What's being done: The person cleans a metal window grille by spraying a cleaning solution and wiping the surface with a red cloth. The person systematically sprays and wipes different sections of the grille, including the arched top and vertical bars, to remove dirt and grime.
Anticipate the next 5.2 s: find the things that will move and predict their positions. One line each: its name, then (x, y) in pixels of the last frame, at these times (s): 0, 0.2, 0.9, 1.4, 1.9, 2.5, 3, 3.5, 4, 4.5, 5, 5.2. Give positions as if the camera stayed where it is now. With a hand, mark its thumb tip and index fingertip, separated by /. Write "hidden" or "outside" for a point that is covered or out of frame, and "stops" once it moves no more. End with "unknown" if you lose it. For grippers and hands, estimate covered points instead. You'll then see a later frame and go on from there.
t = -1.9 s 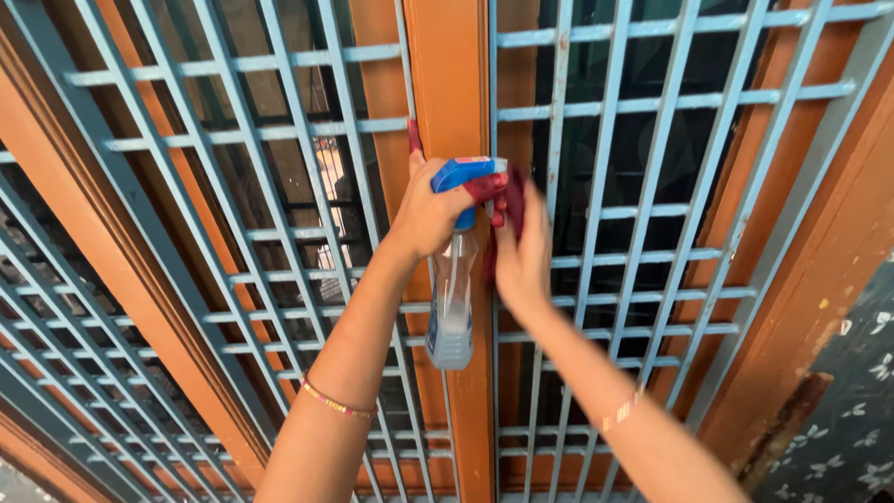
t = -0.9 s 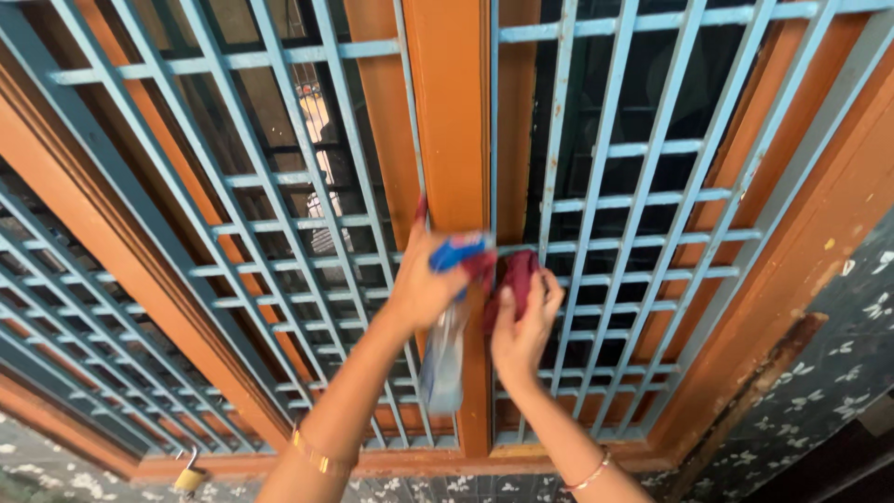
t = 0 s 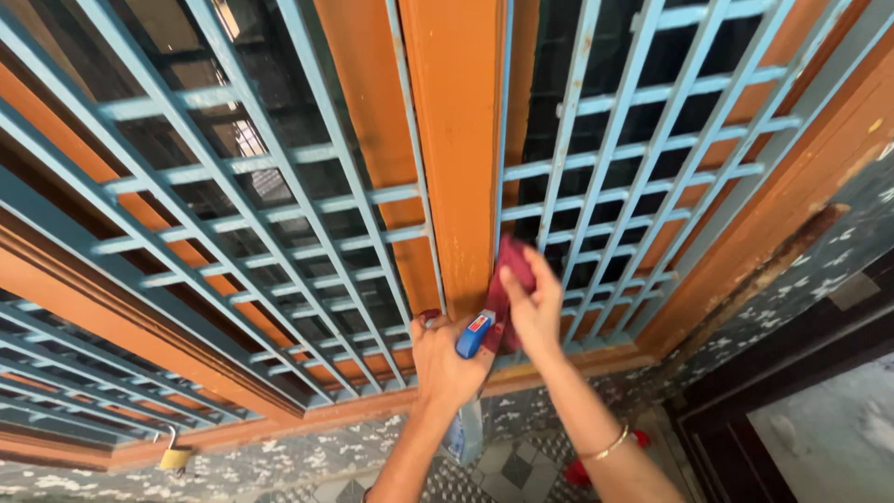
clear spray bottle with blue nozzle: (468, 384) (466, 386) (472, 385) (481, 416) (483, 422) (484, 422) (484, 411) (506, 429) (554, 391) (590, 291) outside outside
red cloth: (508, 286) (506, 298) (508, 287) (497, 340) (500, 349) (498, 364) (498, 367) (555, 411) (600, 295) (680, 102) outside hidden
left hand: (497, 332)/(485, 320) (491, 335)/(481, 319) (491, 345)/(480, 340) (497, 383)/(490, 367) (501, 389)/(493, 378) (500, 389)/(490, 384) (497, 380)/(490, 373) (539, 398)/(522, 389) (572, 320)/(564, 321) (681, 192)/(649, 178) unknown
right hand: (505, 276)/(516, 254) (502, 287)/(512, 264) (506, 283)/(516, 259) (498, 335)/(509, 317) (499, 343)/(505, 325) (496, 357)/(502, 342) (492, 365)/(497, 347) (593, 393)/(562, 373) (651, 291)/(609, 257) (768, 51)/(706, 23) unknown

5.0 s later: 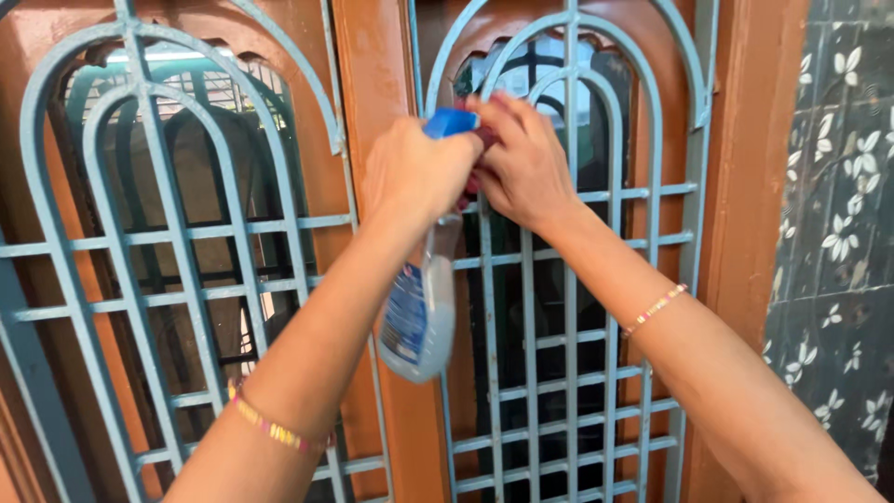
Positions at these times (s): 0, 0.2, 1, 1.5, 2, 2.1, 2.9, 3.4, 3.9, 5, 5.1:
clear spray bottle with blue nozzle: (426, 258) (428, 232) (407, 236) (417, 234) stops
red cloth: (479, 147) (506, 41) (480, 129) (511, 36) (510, 36) (511, 44) (484, 101) (475, 148) (509, 53) outside outside
left hand: (480, 135)/(466, 174) (488, 115)/(463, 152) (440, 114)/(421, 146) (442, 115)/(437, 151) (442, 115)/(438, 154) (443, 116)/(439, 152) (441, 111)/(438, 150) (440, 112)/(431, 153) stops
right hand: (477, 150)/(472, 122) (507, 89)/(500, 60) (485, 156)/(469, 142) (509, 76)/(502, 64) (511, 79)/(499, 58) (509, 86)/(498, 59) (497, 120)/(473, 105) (500, 165)/(475, 150) (520, 100)/(494, 80) (579, 9)/outside (572, 28)/outside

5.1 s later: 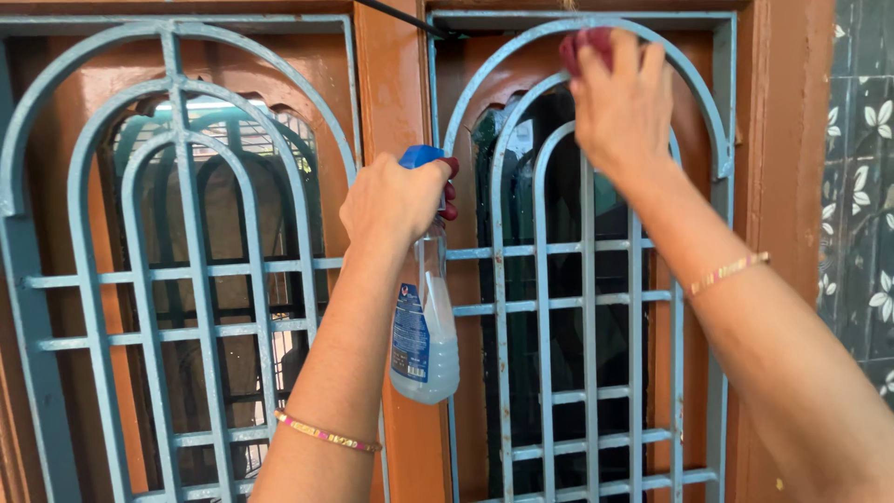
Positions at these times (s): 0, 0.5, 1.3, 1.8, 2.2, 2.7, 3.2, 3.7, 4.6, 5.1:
red cloth: (588, 52) (576, 68) (619, 5) (665, 56) (696, 118) (681, 75) (602, 70) (661, 165) (623, 85) (627, 221)
right hand: (582, 86)/(590, 53) (589, 80)/(582, 44) (622, 70)/(613, 42) (678, 98)/(653, 73) (705, 146)/(679, 114) (687, 110)/(663, 83) (624, 100)/(602, 61) (650, 178)/(646, 143) (613, 113)/(606, 91) (611, 224)/(620, 194)

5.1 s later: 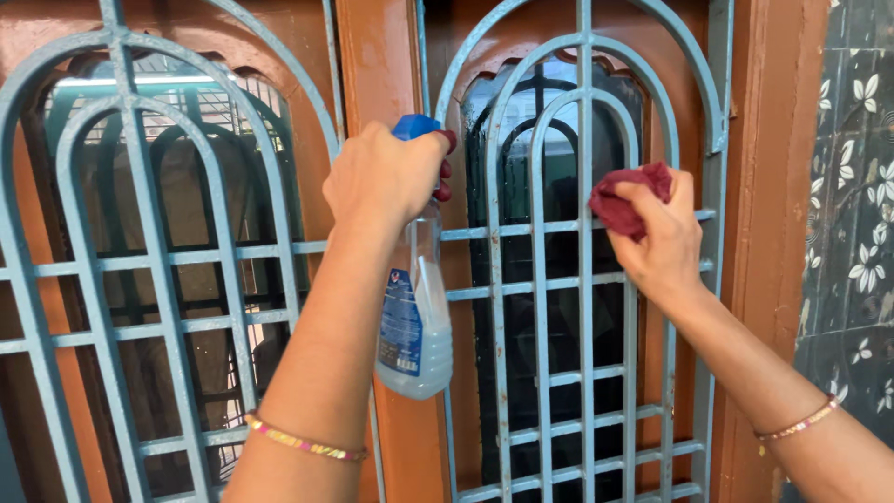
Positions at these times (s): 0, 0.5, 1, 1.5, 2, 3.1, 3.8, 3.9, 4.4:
clear spray bottle with blue nozzle: (415, 267) (415, 268) (414, 267) (416, 265) (412, 265) (419, 265) outside outside (665, 471)
red cloth: (627, 197) (628, 182) (563, 196) (544, 129) (477, 177) (504, 227) (601, 447) (593, 446) (601, 333)
left hand: (442, 134)/(430, 173) (440, 138)/(429, 177) (441, 136)/(436, 178) (443, 134)/(425, 164) (439, 131)/(406, 155) (444, 133)/(413, 160) (591, 431)/(587, 422) (591, 424)/(591, 420) (693, 366)/(637, 345)
right hand: (609, 200)/(620, 168) (620, 194)/(634, 148) (565, 207)/(571, 186) (552, 152)/(558, 127) (508, 220)/(484, 186) (537, 247)/(517, 225) (600, 392)/(574, 369) (608, 411)/(598, 375) (635, 453)/(649, 368)

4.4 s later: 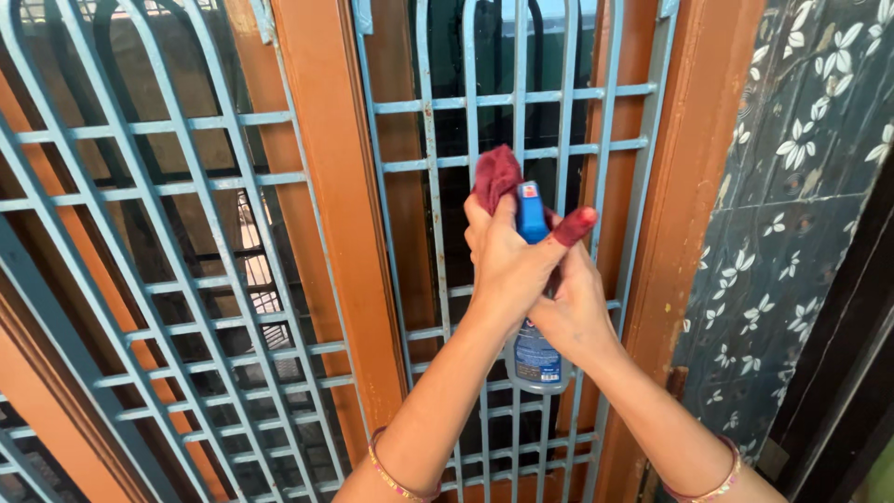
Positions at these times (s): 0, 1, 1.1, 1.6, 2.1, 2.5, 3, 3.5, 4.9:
clear spray bottle with blue nozzle: (535, 293) (637, 145) (642, 149) (646, 147) (648, 149) (647, 151) (766, 101) (744, 101) (736, 100)
red cloth: (500, 189) (452, 73) (461, 110) (462, 46) (469, 19) (516, 145) (515, 91) (523, 12) outside
left hand: (567, 214)/(536, 202) (494, 127)/(503, 71) (495, 149)/(503, 96) (485, 69)/(500, 36) (492, 37)/(503, 1) (553, 148)/(568, 124) (549, 95)/(585, 42) (573, 14)/outside outside
right hand: (514, 281)/(534, 217) (623, 97)/(631, 73) (624, 101)/(630, 67) (628, 104)/(637, 68) (631, 102)/(634, 70) (631, 105)/(637, 77) (773, 29)/(761, 10) (770, 40)/(763, 24) (760, 34)/(755, 18)

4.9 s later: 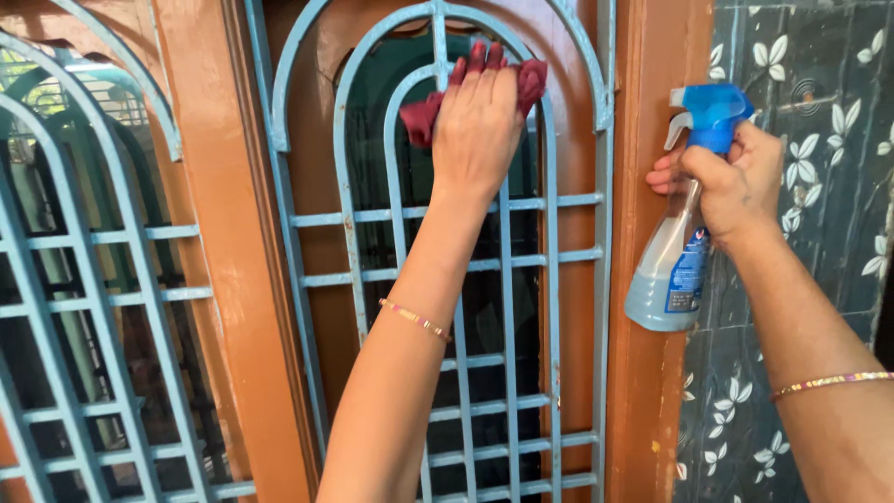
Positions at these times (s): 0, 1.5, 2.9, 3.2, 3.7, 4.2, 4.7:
red cloth: (472, 98) (575, 7) (511, 150) (518, 157) (514, 240) (504, 268) (454, 187)
left hand: (511, 110)/(511, 88) outside (564, 169)/(569, 125) (576, 186)/(560, 146) (560, 254)/(551, 238) (550, 267)/(556, 258) (505, 199)/(493, 139)
right hand: (693, 148)/(687, 132) (690, 148)/(684, 135) (677, 158)/(675, 143) stops

